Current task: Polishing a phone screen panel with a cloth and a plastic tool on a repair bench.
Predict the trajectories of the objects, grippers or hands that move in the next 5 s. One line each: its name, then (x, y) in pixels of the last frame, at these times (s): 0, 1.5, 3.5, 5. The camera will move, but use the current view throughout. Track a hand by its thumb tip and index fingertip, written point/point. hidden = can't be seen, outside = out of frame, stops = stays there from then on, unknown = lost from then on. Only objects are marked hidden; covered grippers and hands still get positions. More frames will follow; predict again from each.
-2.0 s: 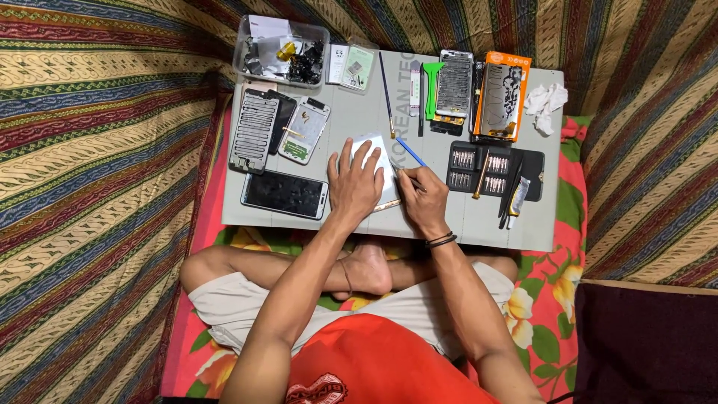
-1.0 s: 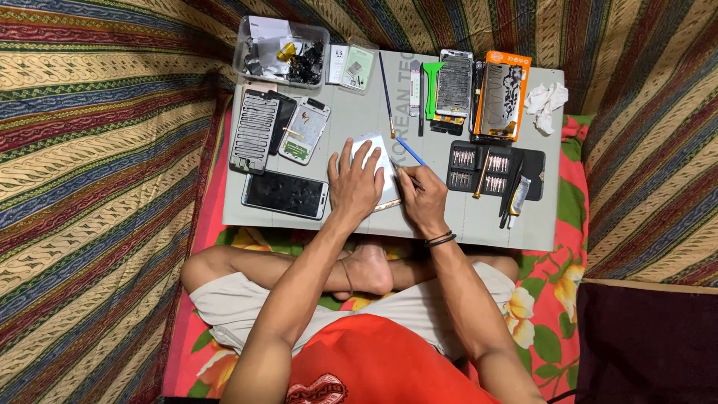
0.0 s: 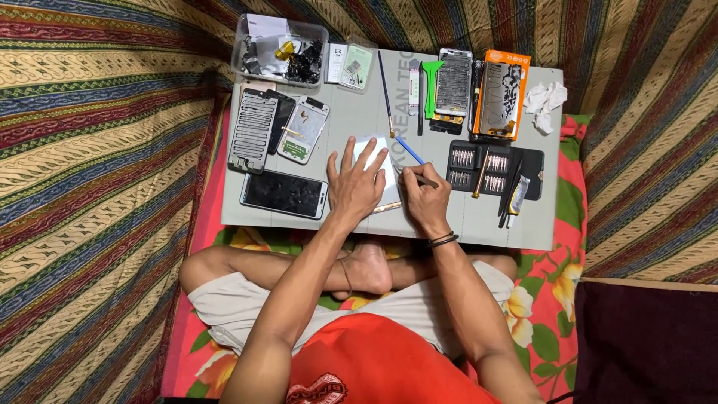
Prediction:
thin dark pry tool: (420, 177) (408, 174) stops
right hand: (406, 168)/(406, 173) (393, 167)/(398, 172) stops

